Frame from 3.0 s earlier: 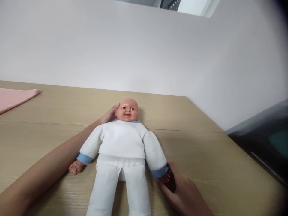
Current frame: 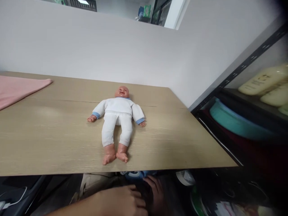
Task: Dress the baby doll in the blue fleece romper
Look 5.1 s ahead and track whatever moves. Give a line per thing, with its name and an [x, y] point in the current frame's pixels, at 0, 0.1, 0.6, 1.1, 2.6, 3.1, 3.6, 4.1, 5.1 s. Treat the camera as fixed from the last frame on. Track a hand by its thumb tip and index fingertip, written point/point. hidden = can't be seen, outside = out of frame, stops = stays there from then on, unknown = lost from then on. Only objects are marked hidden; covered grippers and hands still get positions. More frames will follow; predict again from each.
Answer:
blue fleece romper: [136, 176] [136, 176] [130, 184] [127, 182] [108, 172] [115, 173] [110, 166] [112, 161] [104, 182]
left hand: outside [137, 211]/[140, 205] [121, 179]/[123, 168] unknown
right hand: [144, 191]/[141, 181] [143, 182]/[143, 170] [141, 194]/[140, 179] [155, 179]/[151, 179] [122, 176]/[125, 166] [116, 150]/[118, 140] [114, 142]/[114, 136] [112, 128]/[111, 134] [107, 175]/[97, 162]

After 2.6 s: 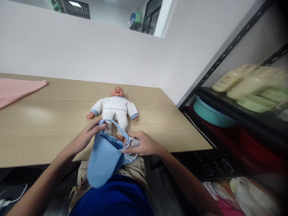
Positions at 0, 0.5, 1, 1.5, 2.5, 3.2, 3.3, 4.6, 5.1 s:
blue fleece romper: [109, 155] [115, 154] [110, 151] [112, 147] [106, 161] [114, 158] [114, 157] [113, 147] [115, 151]
right hand: [121, 154]/[123, 148] [116, 134]/[116, 129] [114, 130]/[113, 126] [112, 118]/[111, 125] [110, 149]/[100, 146] unknown

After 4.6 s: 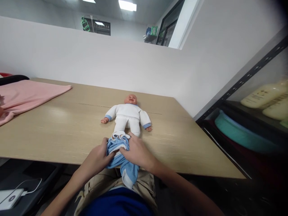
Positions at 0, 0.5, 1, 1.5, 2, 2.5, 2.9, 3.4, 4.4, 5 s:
blue fleece romper: [122, 157] [124, 161] [123, 156] [123, 155] [127, 148] [126, 144] [128, 144] [131, 144] [134, 139] [135, 136]
left hand: [114, 149]/[110, 147] [115, 154]/[113, 150] [115, 152]/[113, 143] [114, 155]/[113, 139] [114, 145]/[114, 145] [112, 131]/[110, 135] [121, 123]/[120, 123] [133, 134]/[135, 133] [129, 138]/[134, 140] [135, 130]/[137, 129]
right hand: [122, 146]/[121, 144] [125, 155]/[122, 146] [123, 156]/[119, 138] [125, 157]/[121, 133] [126, 143]/[125, 137] [130, 134]/[128, 130] [139, 130]/[133, 128] [145, 147]/[141, 146] [145, 133]/[140, 137] [147, 134]/[139, 133]

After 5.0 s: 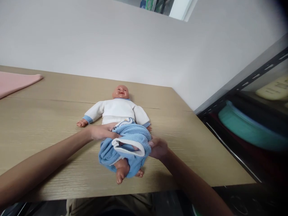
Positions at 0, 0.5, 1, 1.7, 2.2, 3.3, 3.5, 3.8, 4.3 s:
blue fleece romper: [126, 147] [126, 147] [127, 147] [133, 168] [130, 168] [124, 157] [124, 153] stops
right hand: [144, 145]/[132, 141] [140, 161]/[133, 153] [132, 159]/[128, 143] [142, 172]/[146, 160] [144, 167]/[144, 160] [139, 160]/[146, 145] [142, 152]/[143, 146] [141, 154]/[139, 146] [141, 141]/[142, 141]

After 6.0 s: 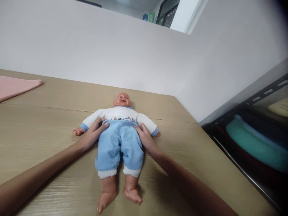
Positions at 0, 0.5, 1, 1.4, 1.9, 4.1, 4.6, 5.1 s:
left hand: [109, 123]/[108, 125] [106, 120]/[105, 123] [109, 121]/[106, 127] [104, 121]/[107, 124] [105, 124]/[106, 126] [106, 126]/[109, 126] [104, 120]/[104, 118] [104, 122]/[106, 124]
right hand: [134, 126]/[134, 128] [135, 125]/[136, 127] [130, 122]/[130, 124] [128, 122]/[130, 123] [135, 129]/[136, 132] [143, 125]/[137, 127] [145, 123]/[139, 125] [144, 124]/[141, 126]

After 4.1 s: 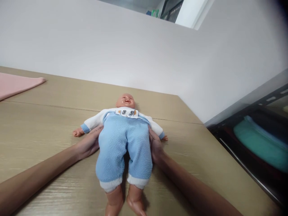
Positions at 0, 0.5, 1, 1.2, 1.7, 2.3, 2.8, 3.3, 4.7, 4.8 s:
baby doll in white clothes: [126, 127] [125, 128] [126, 131] [126, 131] [126, 131] [130, 134] [126, 136] [124, 133] [127, 131] [127, 131]
left hand: [108, 125]/[112, 126] [107, 120]/[106, 118] [106, 121]/[108, 124] [103, 118]/[104, 121] [105, 121]/[105, 124] [104, 127]/[106, 127] [96, 116]/[98, 117] [104, 109]/[104, 113] unknown
right hand: [147, 125]/[140, 127] [149, 123]/[143, 126] [148, 124]/[145, 127] [145, 126]/[147, 128] [115, 107]/[114, 106] [109, 112]/[102, 108] [112, 113]/[102, 112] [113, 111]/[120, 114] [124, 110]/[126, 109] [125, 111]/[126, 109]

